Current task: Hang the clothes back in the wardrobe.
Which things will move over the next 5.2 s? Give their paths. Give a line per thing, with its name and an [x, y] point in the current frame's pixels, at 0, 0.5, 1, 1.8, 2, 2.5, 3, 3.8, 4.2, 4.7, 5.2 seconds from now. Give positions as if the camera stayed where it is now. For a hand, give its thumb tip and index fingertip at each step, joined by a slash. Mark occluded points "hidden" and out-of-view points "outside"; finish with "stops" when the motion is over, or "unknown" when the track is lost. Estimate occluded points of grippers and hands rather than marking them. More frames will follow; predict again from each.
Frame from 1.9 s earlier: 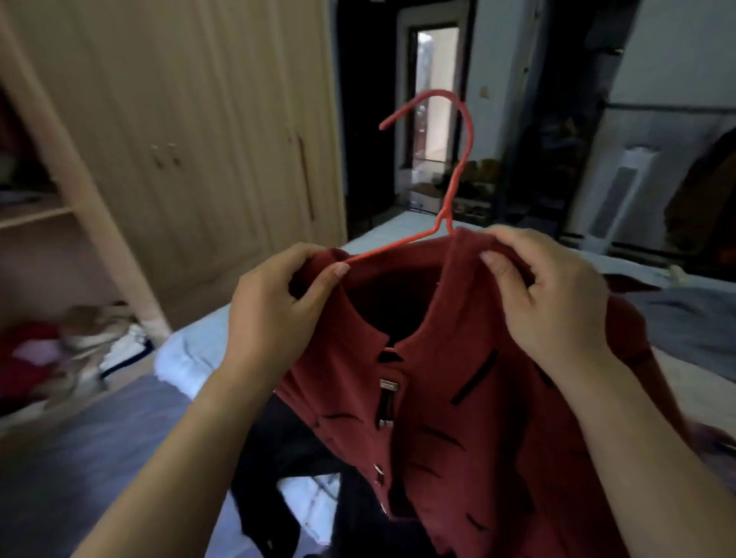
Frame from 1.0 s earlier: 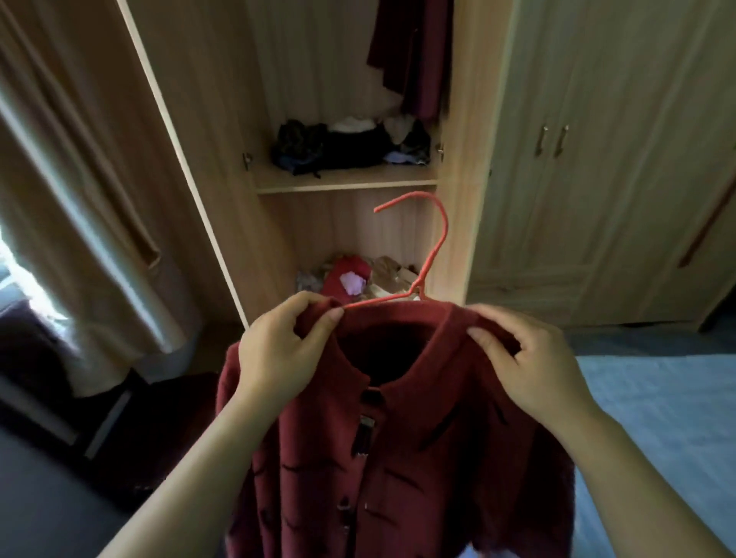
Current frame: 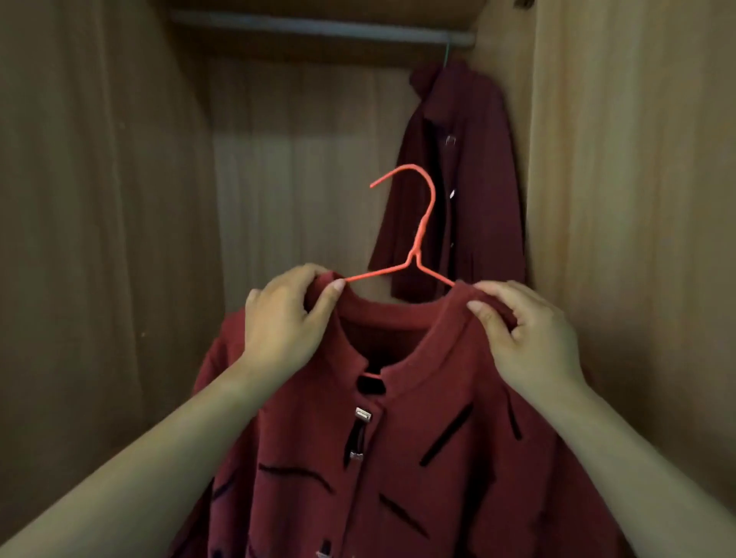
red jacket on orange hanger: [385, 466] [401, 231] [410, 174] [426, 168] [420, 190] [419, 231] stops
left hand: [339, 279]/[335, 284] [369, 146]/[363, 141] [382, 133]/[376, 115] [402, 141]/[399, 123] [407, 178]/[406, 159] [415, 292]/[425, 277] [441, 481]/[467, 487] unknown
right hand: [472, 301]/[473, 286] [441, 144]/[438, 134] [434, 86]/[433, 79] [425, 88]/[430, 77] [423, 153]/[430, 135] [435, 300]/[449, 286] [454, 512]/[487, 533] unknown

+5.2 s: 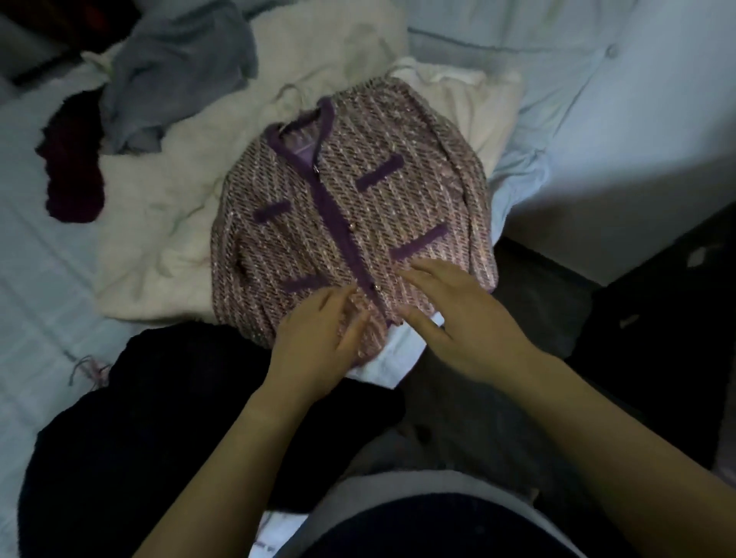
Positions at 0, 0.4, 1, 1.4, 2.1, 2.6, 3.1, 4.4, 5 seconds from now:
purple-trimmed tweed jacket on hanger: [351, 219] [351, 219] [357, 226] [354, 216] [344, 166] outside hidden hidden hidden
left hand: [364, 312]/[351, 292] [323, 181]/[314, 179] [253, 132]/[246, 132] [260, 118]/[260, 142] [147, 54]/[157, 58] unknown
right hand: [401, 306]/[403, 276] [364, 156]/[361, 142] [327, 107]/[328, 98] [329, 101]/[326, 97] outside unknown

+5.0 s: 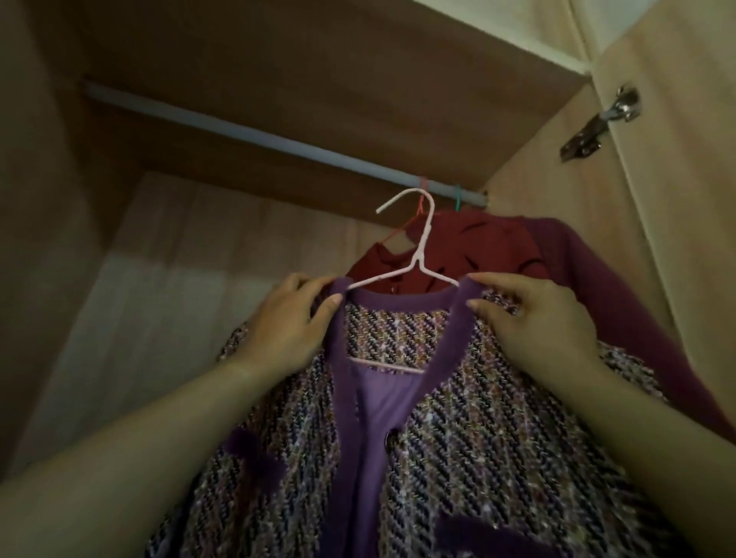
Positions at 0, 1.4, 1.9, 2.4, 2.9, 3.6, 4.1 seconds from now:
purple-trimmed tweed jacket on hanger: [403, 466] [374, 391] outside stops
left hand: [339, 290]/[335, 274] [335, 399]/[344, 367] outside unknown
right hand: [466, 299]/[466, 274] [390, 384]/[409, 363] outside unknown

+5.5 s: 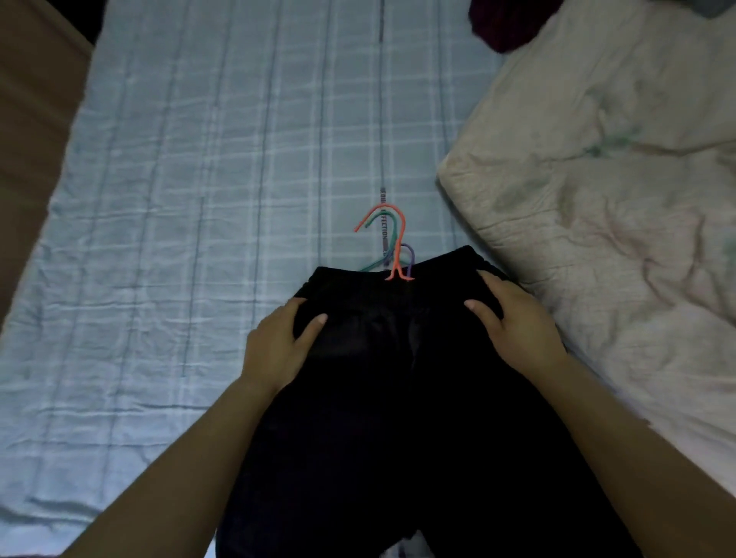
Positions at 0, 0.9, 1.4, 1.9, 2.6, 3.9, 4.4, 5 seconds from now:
black pants on orange hanger: [408, 426] outside outside hidden hidden hidden hidden hidden
left hand: [323, 313]/[314, 303] outside unknown
right hand: [469, 298]/[472, 269] outside unknown

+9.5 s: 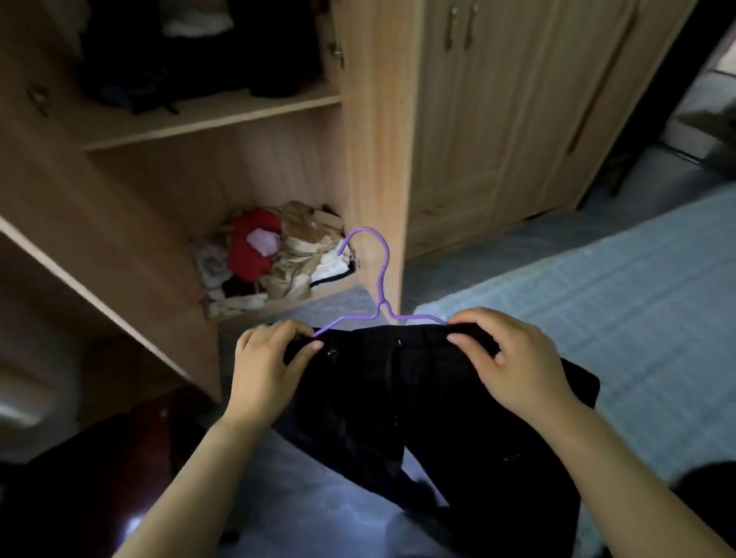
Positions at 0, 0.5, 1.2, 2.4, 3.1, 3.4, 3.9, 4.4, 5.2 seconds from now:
black drawstring pants on purple hanger: [437, 426] [266, 180] outside outside outside outside hidden hidden hidden
left hand: [316, 340]/[312, 337] [197, 89]/[198, 94] outside outside outside [213, 14]/[223, 8] [321, 175]/[345, 185] [409, 293]/[436, 307] outside
right hand: [452, 337]/[449, 326] [293, 96]/[295, 88] outside outside outside [225, 14]/[246, 15] [328, 181]/[349, 201] [397, 308]/[418, 343] outside

